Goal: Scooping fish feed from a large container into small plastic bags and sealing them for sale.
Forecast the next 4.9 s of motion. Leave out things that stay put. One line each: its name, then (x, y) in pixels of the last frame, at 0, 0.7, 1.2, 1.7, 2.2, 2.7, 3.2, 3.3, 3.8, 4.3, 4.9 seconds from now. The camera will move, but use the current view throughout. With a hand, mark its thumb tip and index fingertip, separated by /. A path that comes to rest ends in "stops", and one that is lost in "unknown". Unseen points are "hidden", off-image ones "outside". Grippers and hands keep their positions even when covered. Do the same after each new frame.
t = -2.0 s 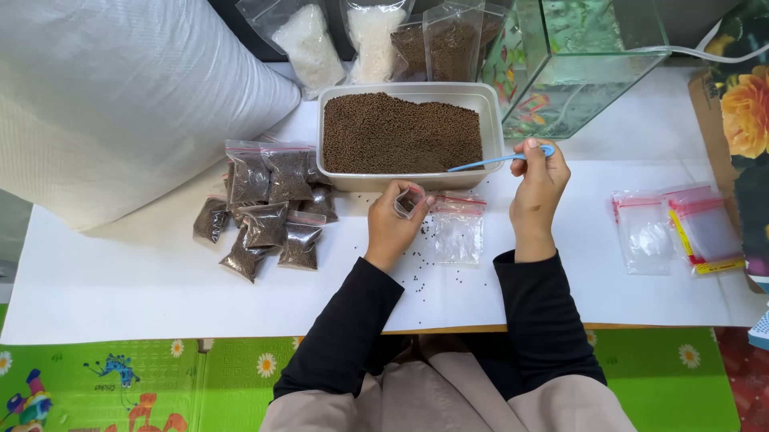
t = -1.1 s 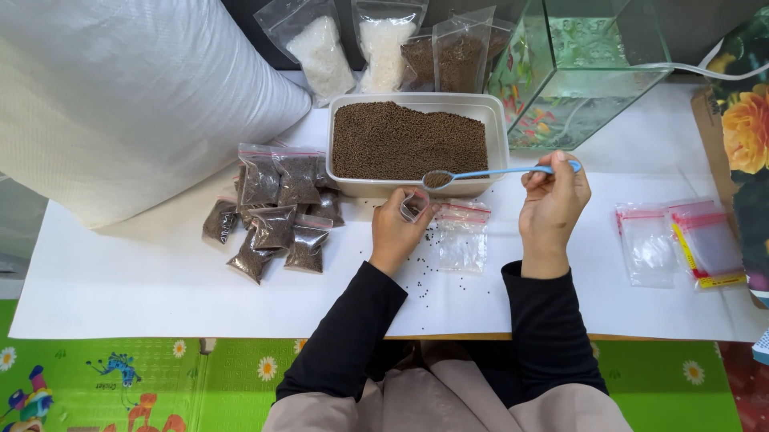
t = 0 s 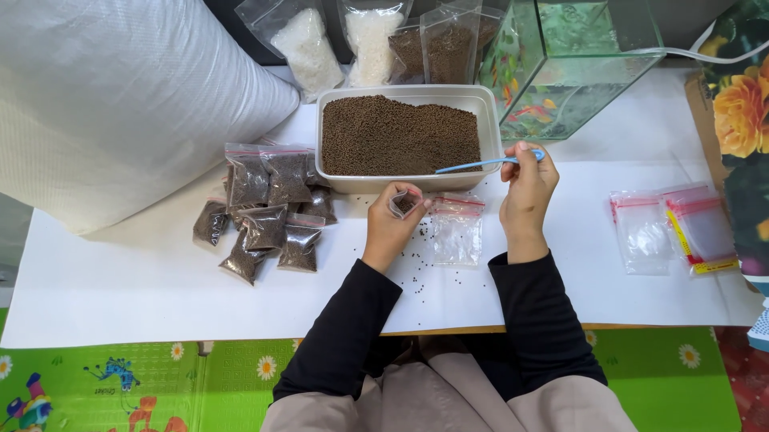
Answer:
blue long-handled plastic spoon: (482, 163) (494, 157) (464, 195) (476, 165) (482, 157) (492, 155) (479, 175) (468, 181) (503, 157) (476, 162) (492, 154)
right hand: (522, 142)/(510, 152) (554, 142)/(541, 151) (498, 180)/(486, 197) (505, 144)/(495, 158) (531, 140)/(520, 149) (551, 137)/(538, 147) (529, 151)/(523, 159) (514, 156)/(506, 169) (566, 153)/(548, 164) (516, 141)/(505, 153) (549, 141)/(537, 150)

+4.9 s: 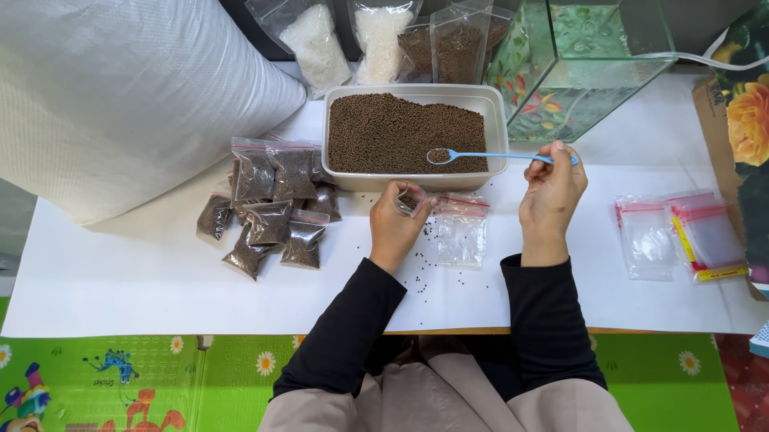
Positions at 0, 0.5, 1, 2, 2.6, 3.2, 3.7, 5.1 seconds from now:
blue long-handled plastic spoon: (501, 155) (471, 188) (488, 151) stops
small zip bag of fish feed: (410, 205) (408, 205) (411, 216) (434, 208) (437, 209) (436, 215) (439, 212) (242, 219)
left hand: (435, 201)/(416, 191) (434, 204)/(415, 193) (430, 219)/(427, 188) (435, 204)/(433, 199) (434, 200)/(433, 202) (436, 202)/(435, 205) (435, 203)/(433, 205) (219, 204)/(218, 205)
right hand: (559, 143)/(547, 152) (511, 171)/(501, 188) (521, 144)/(512, 147) (451, 193)/(450, 191) (445, 198)/(447, 194) (442, 203)/(444, 203) (445, 204)/(445, 201) (471, 208)/(469, 210)

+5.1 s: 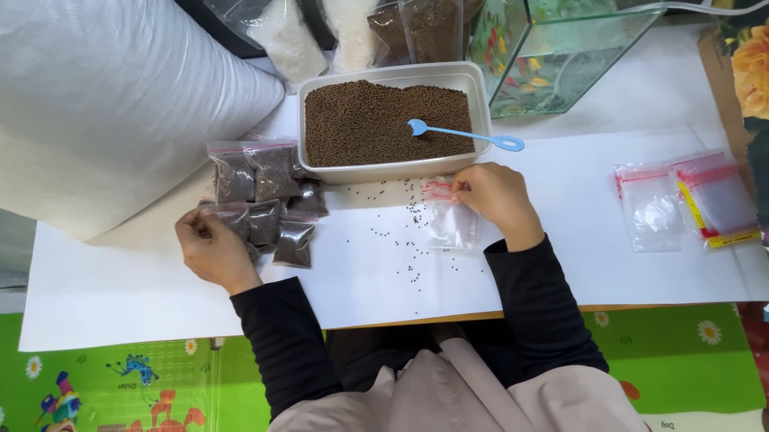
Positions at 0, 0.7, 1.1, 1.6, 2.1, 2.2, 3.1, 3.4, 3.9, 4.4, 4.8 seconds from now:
blue long-handled plastic spoon: (466, 134) (466, 134) (466, 134) (466, 134) (466, 134) (466, 134) (466, 132) (496, 113) (474, 143) (485, 135) (490, 144)
small clear zip bag with red strip: (449, 214) (445, 207) (444, 206) (440, 206) (435, 207) (431, 205) (414, 199) stops
left hand: (205, 211)/(203, 212) (443, 190)/(440, 193) (442, 190)/(438, 192) (425, 190)/(423, 206) (451, 207)/(435, 173) (444, 203)/(431, 180) (435, 184)/(414, 180) (436, 188)/(413, 180) (436, 186)/(413, 177) (434, 187)/(413, 180) (429, 190)/(408, 182)
right hand: (461, 195)/(459, 196) (452, 187)/(449, 184) (436, 195)/(441, 190) (448, 184)/(440, 180) (451, 198)/(427, 188) (448, 200)/(423, 189) (484, 134)/(487, 129) (515, 119)/(512, 112) (508, 130)/(499, 133) (530, 125)/(521, 129) (539, 127)/(530, 134)

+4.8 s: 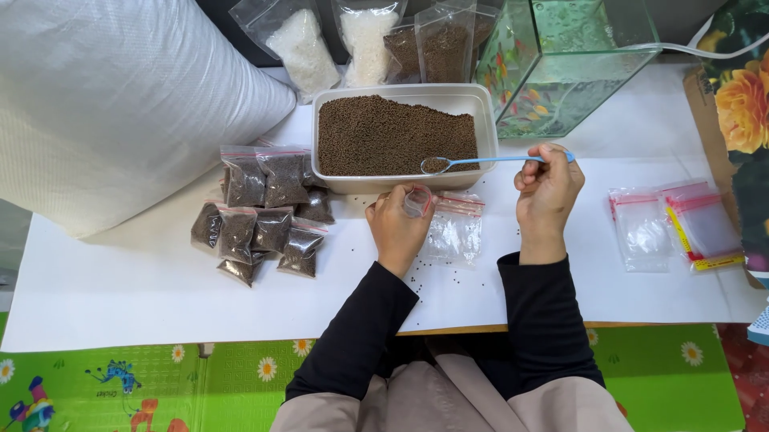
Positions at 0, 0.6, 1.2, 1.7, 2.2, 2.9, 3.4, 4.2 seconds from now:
blue long-handled plastic spoon: (496, 160) (468, 192) (475, 161) (486, 155) (495, 158) (472, 191) (471, 158) (490, 154)
left hand: (435, 201)/(414, 193) (448, 206)/(424, 192) (439, 194)/(420, 191) (439, 196)/(415, 192) (438, 203)/(416, 196) (451, 206)/(424, 195) (442, 198)/(420, 193) (441, 201)/(420, 195)
right hand: (544, 146)/(535, 152) (492, 177)/(480, 188) (505, 147)/(491, 156) (532, 144)/(519, 152) (546, 145)/(533, 153) (507, 177)/(489, 192) (502, 148)/(486, 157) (535, 145)/(522, 151)

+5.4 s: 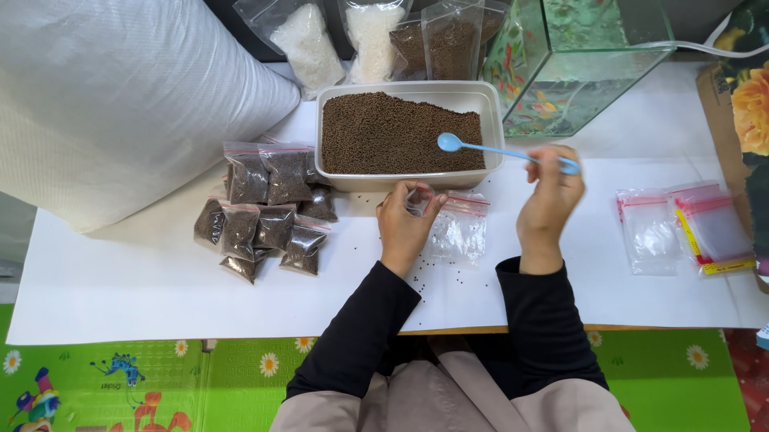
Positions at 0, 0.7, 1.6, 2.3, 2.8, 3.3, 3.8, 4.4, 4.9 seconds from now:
blue long-handled plastic spoon: (507, 152) (481, 159) (494, 178) (513, 165) (483, 165) (491, 158) (505, 157) (474, 182) (523, 142)
right hand: (550, 149)/(533, 159) (525, 147)/(513, 152) (541, 156)/(533, 164) (570, 155)/(546, 173) (515, 146)/(498, 159) (540, 142)/(525, 153) (560, 143)/(543, 155) (501, 159)/(494, 170) (548, 149)/(539, 143)

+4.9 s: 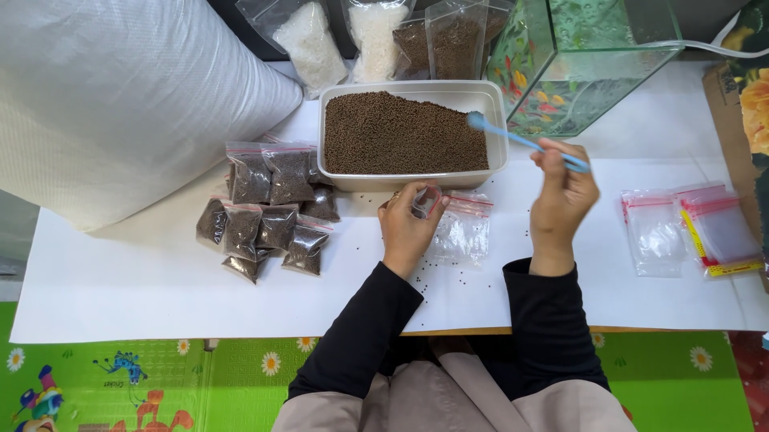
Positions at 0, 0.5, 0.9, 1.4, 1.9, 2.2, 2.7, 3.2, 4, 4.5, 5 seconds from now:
blue long-handled plastic spoon: (526, 143) (493, 165) (495, 154) (505, 153) (493, 176) (475, 192) (506, 155) (485, 164) (507, 155) (488, 180) (517, 160)
right hand: (552, 150)/(542, 144) (520, 147)/(509, 156) (538, 143)/(526, 149) (551, 142)/(540, 147) (532, 154)/(524, 162) (502, 178)/(488, 191) (564, 152)/(538, 150) (514, 150)/(511, 146) (555, 149)/(556, 143) (527, 160)/(526, 157) (578, 155)/(564, 155)

